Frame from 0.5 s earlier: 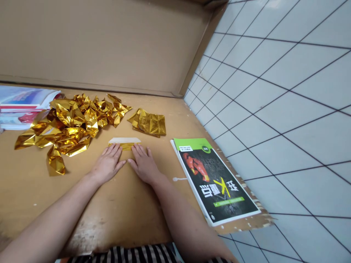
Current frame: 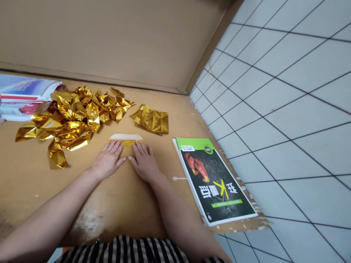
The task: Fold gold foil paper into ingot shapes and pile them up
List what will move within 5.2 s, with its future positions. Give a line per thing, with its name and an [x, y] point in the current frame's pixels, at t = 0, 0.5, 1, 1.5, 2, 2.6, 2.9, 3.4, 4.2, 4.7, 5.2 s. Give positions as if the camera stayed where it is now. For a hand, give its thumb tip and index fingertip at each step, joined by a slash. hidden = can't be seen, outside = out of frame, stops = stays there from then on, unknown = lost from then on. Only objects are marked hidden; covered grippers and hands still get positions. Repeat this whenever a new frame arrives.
left hand: [125, 157]/[123, 145] [124, 156]/[123, 144] [125, 155]/[124, 145] [126, 156]/[126, 146] [125, 158]/[127, 144] [121, 157]/[120, 143] [119, 155]/[118, 142] [119, 153]/[119, 143] [113, 146]/[118, 142] [113, 146]/[116, 147] [115, 149]/[120, 145]
right hand: [127, 155]/[130, 144] [127, 154]/[130, 143] [128, 152]/[129, 142] [127, 152]/[129, 141] [119, 154]/[122, 141] [127, 153]/[129, 141] [128, 153]/[128, 140] [133, 149]/[138, 137] [119, 153]/[115, 148] [119, 152]/[117, 148] [120, 151]/[121, 153]

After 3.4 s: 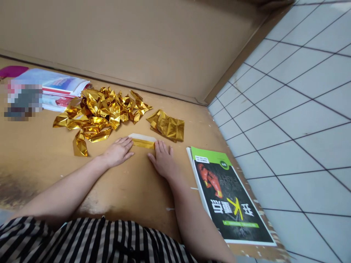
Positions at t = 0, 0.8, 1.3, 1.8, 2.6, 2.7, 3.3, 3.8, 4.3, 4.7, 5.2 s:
left hand: [133, 152]/[133, 143] [128, 146]/[133, 142] [129, 145]/[131, 147] [131, 148]/[135, 146] [130, 145]/[134, 143] [130, 145]/[133, 143] [130, 144]/[130, 147] [130, 144]/[129, 144] [130, 143]/[128, 143] [129, 142]/[133, 142] [133, 150]/[135, 153]
right hand: [147, 152]/[152, 141] [133, 152]/[130, 148] [134, 152]/[132, 148] [135, 151]/[135, 154] [136, 150]/[134, 146] [137, 151]/[132, 146] [137, 150]/[137, 153] [137, 149]/[134, 147] [138, 154]/[133, 151] [138, 155]/[134, 151] [134, 155]/[133, 152]

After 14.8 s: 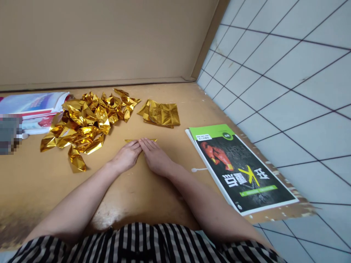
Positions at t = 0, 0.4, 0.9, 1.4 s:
left hand: [138, 151]/[148, 148] [137, 150]/[145, 147] [137, 149]/[138, 146] [137, 149]/[136, 146]

